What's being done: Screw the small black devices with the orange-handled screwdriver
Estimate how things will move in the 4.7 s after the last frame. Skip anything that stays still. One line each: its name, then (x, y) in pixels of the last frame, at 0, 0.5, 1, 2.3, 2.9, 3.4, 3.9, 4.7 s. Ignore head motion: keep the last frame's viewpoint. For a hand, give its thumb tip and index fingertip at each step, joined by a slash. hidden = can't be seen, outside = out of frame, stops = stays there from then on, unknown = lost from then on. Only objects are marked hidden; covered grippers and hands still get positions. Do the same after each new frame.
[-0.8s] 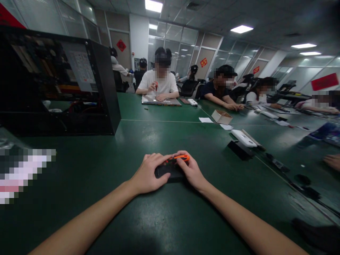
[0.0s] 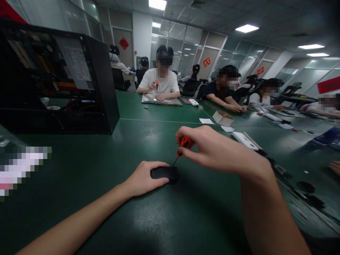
orange-handled screwdriver: (182, 148) (178, 147) (179, 150) (172, 158) (172, 162) (169, 163) (201, 169) (190, 172)
left hand: (168, 180)/(171, 167) (167, 181)/(170, 168) (167, 181)/(170, 168) (166, 182)/(167, 171) (165, 182)/(168, 171) (168, 182)/(166, 171) (169, 188)/(165, 175) (169, 188)/(165, 174)
right hand: (182, 150)/(180, 148) (179, 151)/(175, 149) (173, 149)/(176, 151) (169, 161)/(170, 163) (168, 161)/(164, 160) (168, 165)/(160, 168) (200, 174)/(198, 177) (183, 169)/(195, 174)

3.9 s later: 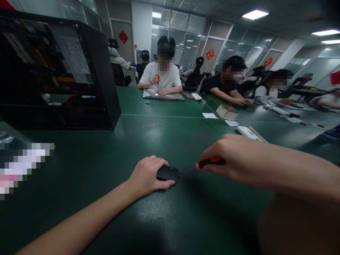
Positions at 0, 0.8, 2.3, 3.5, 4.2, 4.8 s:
orange-handled screwdriver: (205, 163) (193, 167) (200, 162) (190, 163) (185, 159) (186, 157)
left hand: (172, 183)/(168, 170) (172, 183)/(167, 169) (173, 183)/(169, 169) (172, 176)/(171, 164) (171, 177)/(171, 164) (171, 179)/(172, 165)
right hand: (204, 168)/(202, 171) (186, 164)/(198, 168) (198, 151)/(211, 161) (186, 152)/(192, 160) (183, 160)/(183, 158) (186, 157)/(186, 156)

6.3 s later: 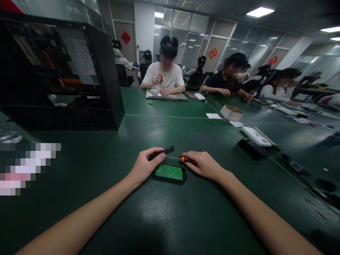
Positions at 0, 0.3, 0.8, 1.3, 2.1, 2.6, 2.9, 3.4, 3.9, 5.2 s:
orange-handled screwdriver: (185, 159) (175, 160) (168, 189) stops
small black device with green circuit board: (169, 174) (169, 174) (161, 200) (268, 170) (288, 182) stops
flat black device cover: (162, 152) (154, 147) (165, 160) (170, 168) (171, 174) (170, 164) (184, 166) (284, 173) (283, 169) (280, 171)
left hand: (166, 155)/(167, 153) (153, 140)/(161, 146) (170, 158)/(170, 155) (173, 166)/(173, 161) (179, 178)/(178, 165) (169, 163)/(173, 157) (171, 166)/(175, 159) (171, 166)/(175, 167) stops
right hand: (185, 164)/(180, 159) (180, 164)/(176, 160) (165, 215)/(162, 192) (268, 175)/(270, 167) (201, 182)/(194, 162) (183, 172)/(174, 164) (199, 171)/(190, 160) (286, 171)/(285, 166) (283, 170)/(281, 164) (276, 173)/(277, 164)

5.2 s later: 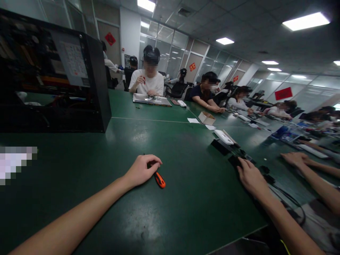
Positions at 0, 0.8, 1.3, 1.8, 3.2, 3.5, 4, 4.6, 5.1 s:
orange-handled screwdriver: (159, 178) (162, 183) (159, 174) (180, 145) (177, 152) (178, 154) (195, 127) (176, 144) (178, 134)
small black box device: (220, 147) (203, 143) (155, 165) (158, 162) (160, 164) stops
left hand: (159, 164)/(163, 166) (158, 167)/(159, 171) (153, 158)/(148, 169) (159, 164)/(159, 154) (161, 171)/(162, 160) (162, 174)/(164, 163) stops
right hand: (237, 165)/(238, 158) (203, 144)/(205, 141) (151, 174)/(151, 160) (181, 143)/(177, 147) (175, 143)/(169, 146) (174, 144)/(167, 148) (189, 119)/(187, 123) (171, 128)/(174, 141) (175, 125)/(178, 139)

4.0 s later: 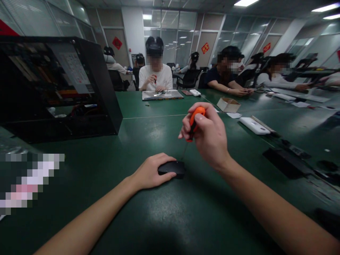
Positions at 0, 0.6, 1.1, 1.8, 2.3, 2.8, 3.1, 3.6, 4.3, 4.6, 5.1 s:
orange-handled screwdriver: (194, 126) (178, 152) (185, 137) (181, 151) (185, 149) (182, 151) (179, 143) (181, 143) (175, 137) stops
left hand: (176, 175)/(178, 163) (176, 176)/(178, 163) (176, 176)/(178, 163) (175, 176)/(178, 163) (175, 175)/(177, 164) (172, 166)/(173, 157) (173, 169)/(174, 159) (173, 170)/(173, 159) (173, 170)/(173, 159) (173, 170)/(175, 157) (173, 170)/(175, 157)
right hand: (197, 111)/(195, 116) (177, 125)/(183, 140) (181, 120)/(187, 137) (179, 137)/(180, 143) (183, 150)/(180, 150) (181, 153)/(181, 155) (171, 142)/(167, 140) (172, 138)/(171, 135) (178, 144)/(160, 130) (172, 139)/(166, 134) (174, 138)/(166, 127)

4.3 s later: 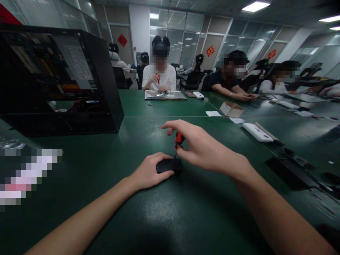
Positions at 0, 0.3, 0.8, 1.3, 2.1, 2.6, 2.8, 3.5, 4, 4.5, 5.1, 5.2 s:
orange-handled screwdriver: (178, 140) (179, 139) (179, 138) (173, 146) (174, 148) (176, 151) (177, 155) (174, 161) (173, 160) (206, 151) stops
right hand: (181, 147)/(163, 132) (174, 142)/(169, 136) (177, 140)/(169, 129) (170, 148)/(165, 141) (170, 150)/(166, 148) (173, 154)/(169, 152) (175, 159)/(169, 157) (178, 165)/(173, 165) (176, 162)/(173, 165) (206, 153)/(201, 156) stops

